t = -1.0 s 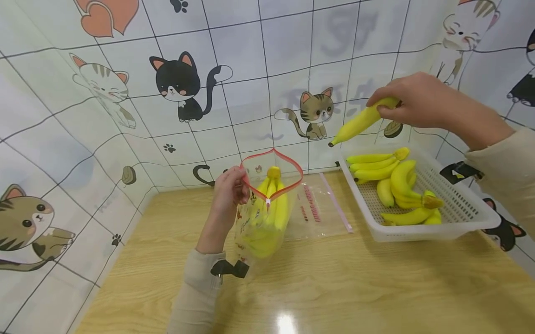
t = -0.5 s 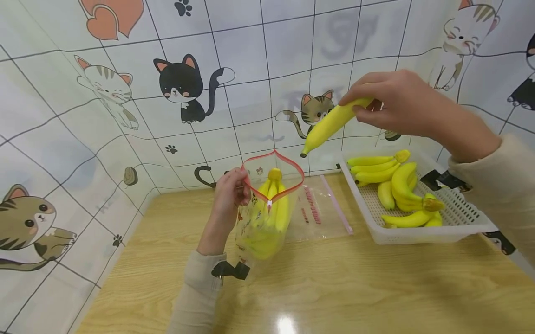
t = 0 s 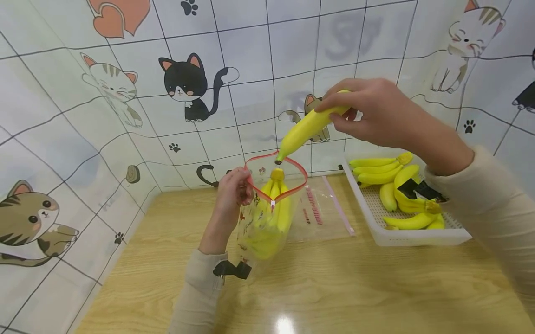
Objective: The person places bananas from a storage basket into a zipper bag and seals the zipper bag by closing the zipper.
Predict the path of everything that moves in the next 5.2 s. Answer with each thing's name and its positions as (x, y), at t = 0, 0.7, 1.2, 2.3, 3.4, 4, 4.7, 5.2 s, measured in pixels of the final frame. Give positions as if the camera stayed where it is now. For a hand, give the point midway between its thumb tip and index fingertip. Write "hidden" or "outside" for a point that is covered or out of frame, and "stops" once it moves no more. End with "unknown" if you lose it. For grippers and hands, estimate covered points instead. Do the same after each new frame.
single yellow banana: (308, 126) (280, 160) (278, 174) (271, 185) (274, 200) (279, 200) (284, 198) (284, 196)
right hand: (329, 116) (294, 148) (284, 157) (268, 168) (290, 171) (326, 177) (352, 180) (342, 185)

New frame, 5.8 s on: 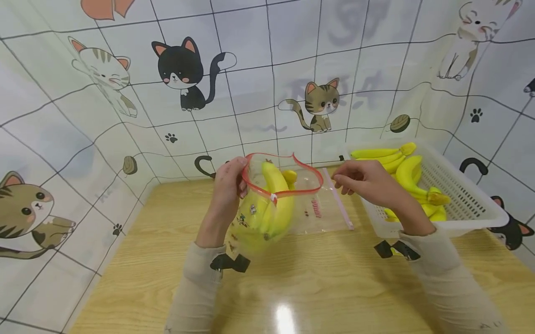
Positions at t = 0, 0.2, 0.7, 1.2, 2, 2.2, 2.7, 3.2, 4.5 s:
single yellow banana: (281, 193) (282, 199) (277, 205) (273, 184) hidden hidden hidden hidden hidden
cartoon-printed bag with red zipper: (267, 206) (271, 206) (270, 210) (268, 206) (290, 209) (289, 209) (291, 207) (291, 212) (295, 213)
left hand: (249, 168) (250, 173) (242, 172) (247, 162) (305, 183) (296, 179) (316, 181) (336, 162) (329, 165)
right hand: (338, 180) (336, 180) (319, 189) (328, 173) (324, 171) (327, 168) (334, 165) (336, 164) (336, 168)

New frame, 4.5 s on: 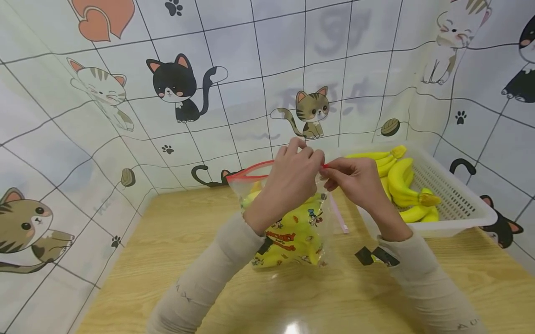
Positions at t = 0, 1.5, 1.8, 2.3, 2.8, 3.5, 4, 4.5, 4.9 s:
cartoon-printed bag with red zipper: (286, 217) (292, 217) (295, 218) (296, 218) (298, 220) (295, 219) (294, 217) (296, 213) (294, 212)
left hand: (317, 170) (279, 174) (269, 176) (269, 183) (271, 185) (264, 184) (254, 183) (241, 181) (236, 182)
right hand: (324, 172) (334, 167) (337, 166) (336, 167) (327, 171) (328, 169) (331, 167) (338, 163) (337, 164)

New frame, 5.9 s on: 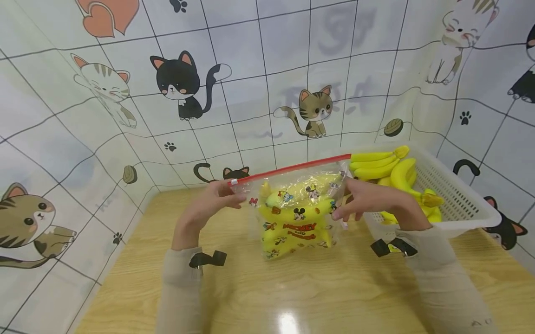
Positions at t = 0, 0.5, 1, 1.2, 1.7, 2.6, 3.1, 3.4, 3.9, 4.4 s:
cartoon-printed bag with red zipper: (297, 209) (299, 210) (285, 208) (273, 203) (233, 202) (192, 214) (188, 209) stops
left hand: (250, 194) (278, 234) (268, 216) (253, 208) (209, 203) (166, 211) unknown
right hand: (338, 215) (331, 209) (314, 198) (304, 190) (266, 193) (218, 216) (219, 221) (222, 223) (245, 202) (294, 174)

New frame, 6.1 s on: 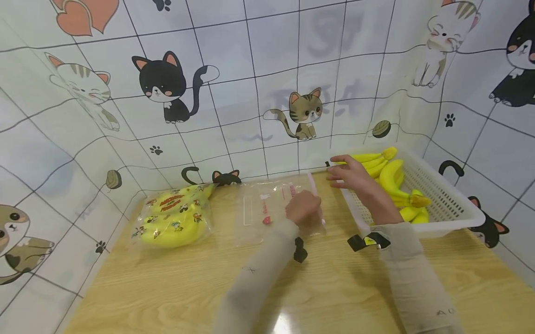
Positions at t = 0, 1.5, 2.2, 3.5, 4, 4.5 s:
clear bag with pink zipper: hidden (254, 221) (255, 223) (264, 227) (269, 226) (262, 221)
right hand: (333, 163) (299, 187) (283, 198) (287, 202) (292, 201) (305, 197)

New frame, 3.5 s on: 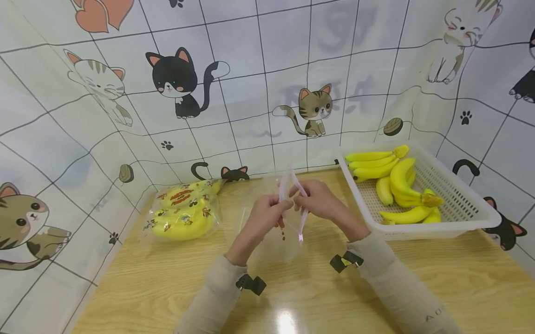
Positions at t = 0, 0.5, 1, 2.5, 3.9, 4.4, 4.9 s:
clear bag with pink zipper: (272, 223) (277, 222) (270, 217) (259, 217) (256, 217) stops
bunch of yellow bananas: (406, 186) (406, 186) (406, 186) (406, 186) (405, 186) (408, 181) (405, 169)
left hand: (292, 209) (275, 206) (245, 196) (258, 195) stops
right hand: (296, 199) (301, 197) (314, 194) (318, 178) (416, 191) (419, 184) unknown

